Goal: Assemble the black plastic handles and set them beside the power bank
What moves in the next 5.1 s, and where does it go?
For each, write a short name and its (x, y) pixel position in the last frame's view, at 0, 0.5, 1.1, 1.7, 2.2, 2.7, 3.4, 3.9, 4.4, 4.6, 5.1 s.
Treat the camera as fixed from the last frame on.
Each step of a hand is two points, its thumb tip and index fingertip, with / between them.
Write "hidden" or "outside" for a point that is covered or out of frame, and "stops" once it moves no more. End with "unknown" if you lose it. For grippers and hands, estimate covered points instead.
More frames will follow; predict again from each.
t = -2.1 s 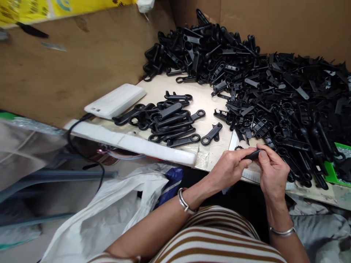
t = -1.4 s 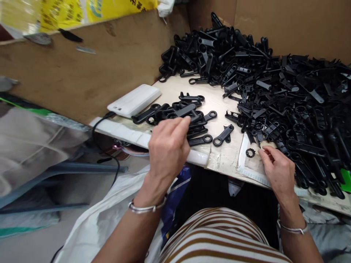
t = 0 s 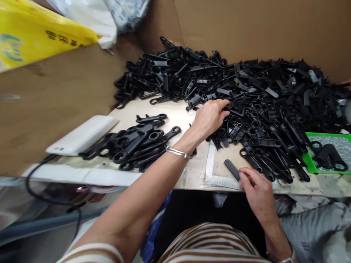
flat black plastic handle cover: (232, 169) (234, 163) (236, 155) (230, 150) hidden hidden hidden hidden hidden hidden hidden
black plastic handle with ring end: hidden hidden (224, 152) (228, 151) (227, 153) (227, 166) (134, 129) hidden hidden hidden hidden
black plastic handle with ring end: hidden hidden hidden hidden hidden hidden hidden (207, 167) (188, 173) stops
flat black plastic handle cover: hidden hidden hidden hidden hidden hidden hidden hidden (218, 149) (222, 159) (221, 156)
left hand: (229, 113)/(231, 107) (262, 142)/(264, 142) (225, 147)/(232, 149) (228, 156)/(234, 144) (227, 161)/(233, 148) (216, 175)/(229, 162) (137, 134)/(141, 128) (208, 163)/(219, 165) (190, 170)/(202, 166) (193, 170)/(203, 164) (195, 171)/(205, 163)
right hand: (244, 174)/(238, 173) (237, 172)/(233, 170) (238, 163)/(238, 156) (233, 162)/(229, 148) (235, 157)/(234, 147) (226, 163)/(223, 158) (259, 143)/(255, 142) (223, 158)/(217, 158) (221, 152)/(220, 151) (226, 159)/(226, 159) (221, 162)/(222, 156)

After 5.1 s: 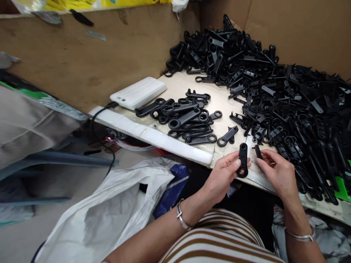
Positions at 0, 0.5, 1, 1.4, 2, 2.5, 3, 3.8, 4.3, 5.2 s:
black plastic handle with ring end: (242, 160) (249, 156) (251, 162) hidden hidden hidden (207, 135) stops
black plastic handle with ring end: (228, 136) (228, 136) (228, 136) (228, 136) (228, 136) (230, 128) stops
flat black plastic handle cover: hidden hidden hidden hidden hidden (262, 154) (281, 196) (282, 176) hidden hidden
black plastic handle with ring end: hidden hidden hidden hidden hidden hidden hidden (275, 167) (275, 167) (260, 162)
left hand: (248, 160)/(251, 155) (253, 165)/(257, 149) (251, 171)/(261, 162) (214, 148)/(228, 134) (227, 136)/(231, 127) (221, 131)/(226, 130) (286, 159)/(285, 159) (286, 169)/(287, 167) (285, 175)/(289, 169) (273, 167)/(270, 157)
right hand: (258, 159)/(259, 153) (249, 159)/(253, 153) (257, 155)/(251, 149) (240, 145)/(238, 141) (242, 142)/(238, 141) (269, 160)/(266, 157) (282, 197)/(279, 191) (293, 173)/(293, 165) (292, 166)/(285, 158) (276, 166)/(273, 161)

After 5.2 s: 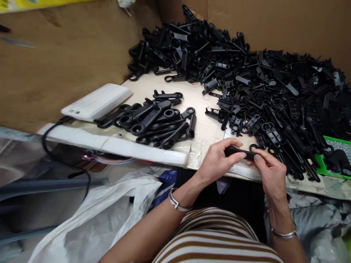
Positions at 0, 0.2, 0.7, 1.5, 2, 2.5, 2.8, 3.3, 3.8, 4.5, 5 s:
black plastic handle with ring end: (240, 153) (247, 144) (253, 156) (157, 105) (185, 120) stops
black plastic handle with ring end: hidden hidden hidden (262, 154) (238, 160) (222, 150) (223, 149) (230, 153) (230, 164) (233, 162) (236, 157)
flat black plastic handle cover: hidden hidden hidden hidden hidden hidden (250, 135) (232, 165) (233, 164) hidden hidden
left hand: (247, 156)/(245, 147) (250, 156)/(245, 141) (244, 167)/(253, 163) (159, 107)/(160, 105) (226, 143)/(227, 142) (224, 148)/(229, 148) (225, 148)/(230, 146) (232, 153)/(238, 150) (230, 161)/(240, 158) (237, 158)/(244, 160) (236, 164)/(244, 154)
right hand: (253, 155)/(252, 150) (251, 155)/(249, 151) (244, 160)/(248, 151) (265, 159)/(268, 155) (252, 158)/(245, 155) (240, 131)/(241, 136) (251, 142)/(251, 143) (250, 160)/(236, 158) (246, 152)/(238, 146) (243, 151)/(239, 145) (241, 154)/(239, 146)

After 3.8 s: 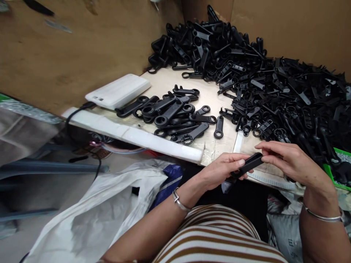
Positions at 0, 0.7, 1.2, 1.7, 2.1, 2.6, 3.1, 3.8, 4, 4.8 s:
black plastic handle with ring end: (247, 165) (248, 164) (250, 159) (249, 160) (255, 166) (255, 150) (259, 157) stops
left hand: (249, 163)/(255, 160) (254, 160)/(258, 163) (252, 166)/(258, 157) (252, 166)/(256, 160) (251, 170)/(257, 169) (259, 159)/(251, 143) (255, 168)/(262, 164) (254, 167)/(254, 170) (250, 166)/(254, 166) (246, 163)/(249, 169)
right hand: (263, 156)/(254, 149) (258, 155)/(253, 148) (256, 157)/(252, 149) (254, 161)/(251, 152) (252, 164)/(248, 157) (268, 150)/(261, 149) (254, 160)/(257, 147) (249, 159)/(252, 151) (249, 158)/(252, 154) (250, 158)/(250, 152)

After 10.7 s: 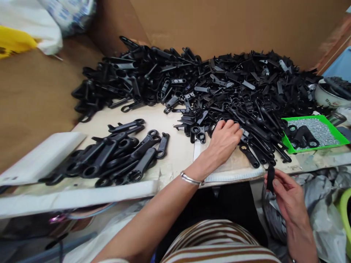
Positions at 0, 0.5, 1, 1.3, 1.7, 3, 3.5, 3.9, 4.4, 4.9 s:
flat black plastic handle cover: (270, 178) (259, 172) (227, 167) (227, 167) (222, 158) hidden hidden hidden hidden hidden
black plastic handle with ring end: hidden hidden (220, 150) (219, 155) (214, 160) (214, 161) (216, 164) (213, 169) (212, 172) (212, 166)
left hand: (238, 133)/(237, 138) (232, 133)/(236, 135) (222, 146)/(226, 147) (224, 159)/(227, 149) (213, 156)/(223, 152) (219, 167)/(224, 155) (219, 170)/(225, 160) (218, 173)/(224, 169) (217, 177)/(220, 184) (214, 172)/(213, 157)
right hand: (272, 179)/(271, 171) (259, 173)/(260, 163) (232, 166)/(230, 159) (232, 164)/(229, 160) (224, 170)/(224, 159) (213, 156)/(215, 145) (217, 158)/(219, 150) (214, 164)/(213, 156) (214, 169)/(211, 165) (224, 157)/(226, 152)

